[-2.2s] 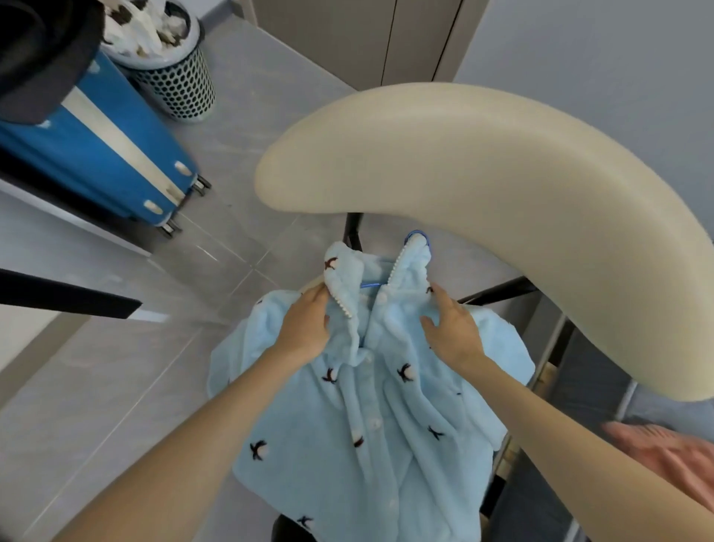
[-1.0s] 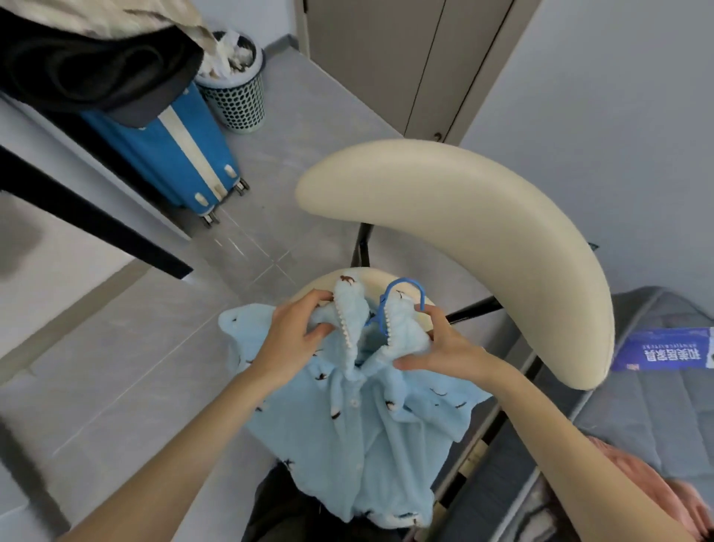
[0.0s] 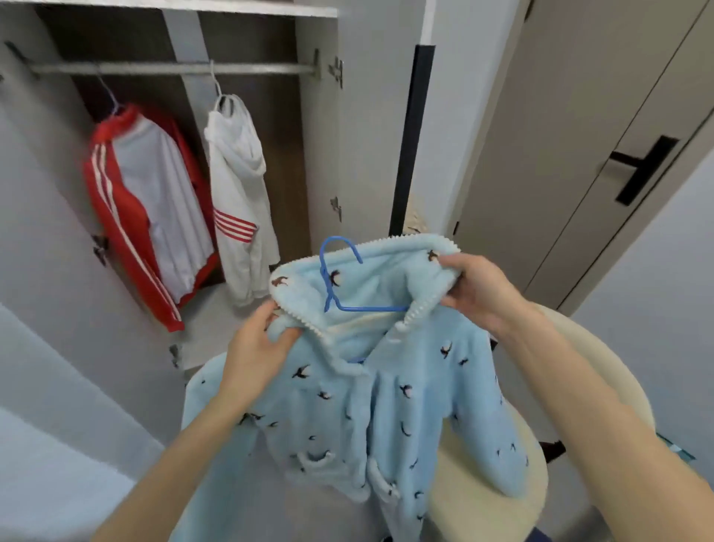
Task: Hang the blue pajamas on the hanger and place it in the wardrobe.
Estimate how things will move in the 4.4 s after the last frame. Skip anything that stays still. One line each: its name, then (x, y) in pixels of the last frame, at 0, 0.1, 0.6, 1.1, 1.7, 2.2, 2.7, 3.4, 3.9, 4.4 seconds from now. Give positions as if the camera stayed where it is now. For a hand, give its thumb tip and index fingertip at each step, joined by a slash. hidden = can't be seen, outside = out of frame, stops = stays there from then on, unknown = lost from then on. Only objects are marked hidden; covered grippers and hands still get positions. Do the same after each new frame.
light blue fleece pajama top on a blue hanger: (363, 391) (320, 377) (189, 356) (249, 294) (270, 231) (218, 253) (230, 258) (297, 230) (297, 225) (278, 202)
left hand: (301, 325)/(298, 300) (258, 309)/(259, 284) (127, 275)/(120, 251) (166, 167)/(174, 178) (222, 157)/(227, 137) (190, 183)/(198, 182) (241, 185)/(247, 182) (278, 141)/(287, 149) (282, 156)/(283, 168) (279, 153)/(277, 156)
right hand: (439, 261)/(424, 260) (419, 238)/(399, 229) (280, 275)/(258, 238) (257, 202)/(268, 218) (260, 150)/(278, 172) (228, 162)/(227, 164) (238, 202)/(250, 202) (294, 171)/(305, 168) (307, 157)/(311, 160) (306, 147)/(307, 148)

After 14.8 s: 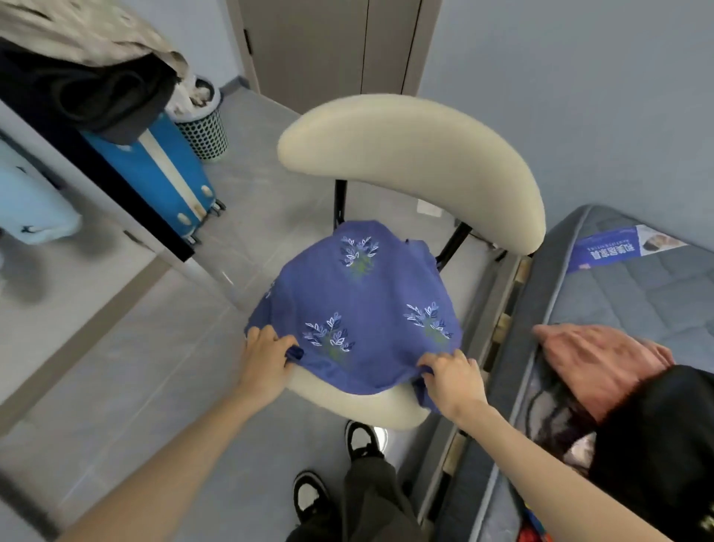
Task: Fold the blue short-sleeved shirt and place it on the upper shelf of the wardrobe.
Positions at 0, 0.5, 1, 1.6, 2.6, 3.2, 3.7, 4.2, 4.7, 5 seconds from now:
blue short-sleeved shirt with floral embroidery: (357, 307) (352, 326) (360, 318) (363, 319) (368, 321) (355, 314) (359, 317) (361, 326) (368, 320) (360, 320)
left hand: (287, 354)/(295, 345) (267, 416)/(271, 394) (391, 403)/(395, 369) (381, 438)/(401, 415) (386, 389)/(385, 398) (392, 376)/(371, 371) (357, 383)/(350, 386) (346, 395)/(329, 373) (375, 318)/(374, 300) (370, 295)/(373, 274)
right hand: (428, 366)/(419, 356) (392, 427)/(385, 419) (440, 381)/(452, 375) (450, 375)/(447, 382) (467, 389)/(484, 390) (448, 359)/(456, 349) (456, 366)/(456, 372) (446, 406)/(446, 402) (448, 329)/(449, 320) (420, 299)/(425, 283)

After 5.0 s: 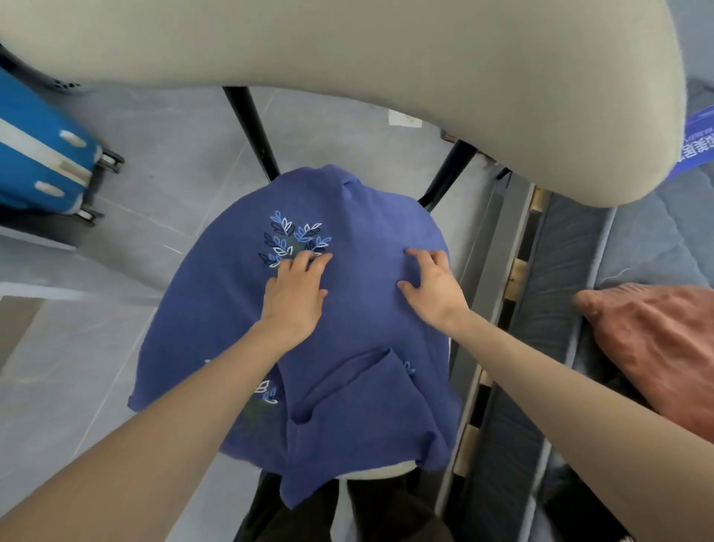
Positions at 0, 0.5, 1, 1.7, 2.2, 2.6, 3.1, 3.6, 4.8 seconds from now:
blue short-sleeved shirt with floral embroidery: (312, 330) (307, 336) (307, 339) (307, 330) (301, 334) (293, 332) (300, 339) (301, 335) (295, 325)
left hand: (323, 286)/(324, 250) (313, 311)/(314, 309) (354, 248)/(338, 218) (300, 228)/(306, 214) (305, 280)/(305, 243) (300, 270)/(321, 261) (314, 267)/(303, 269) (302, 277)/(297, 275) (243, 232)/(230, 222)
right hand: (403, 279)/(408, 249) (409, 318)/(407, 319) (406, 272)/(427, 256) (411, 267)/(411, 257) (377, 272)/(383, 270) (432, 266)/(413, 260) (393, 299)/(402, 319) (423, 305)/(435, 301) (344, 220)/(341, 215)

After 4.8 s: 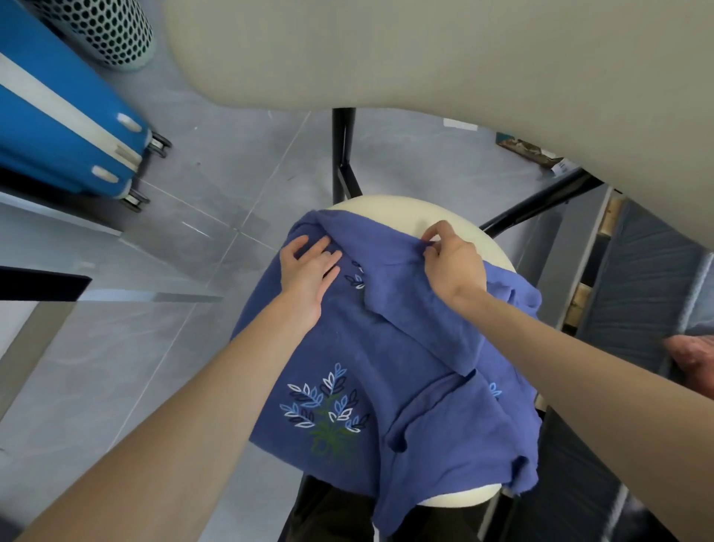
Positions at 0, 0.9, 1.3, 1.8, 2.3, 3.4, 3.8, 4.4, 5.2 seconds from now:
blue short-sleeved shirt with floral embroidery: (385, 352) (393, 364) (392, 371) (402, 389) (400, 373) (426, 378) (411, 361) (412, 360) (430, 374)
left hand: (332, 249)/(316, 237) (408, 383)/(391, 356) (428, 499)/(373, 462) (413, 497)/(398, 503) (449, 470)/(421, 437) (515, 351)/(497, 316) (476, 323)/(473, 300) (485, 329)/(491, 313) (497, 296)/(541, 296)
right hand: (437, 245)/(431, 237) (473, 390)/(496, 391) (520, 455)/(521, 471) (551, 478)/(546, 478) (517, 476)/(518, 468) (532, 429)/(529, 419) (531, 317)/(516, 312) (532, 275)/(530, 260) (507, 435)/(549, 404)

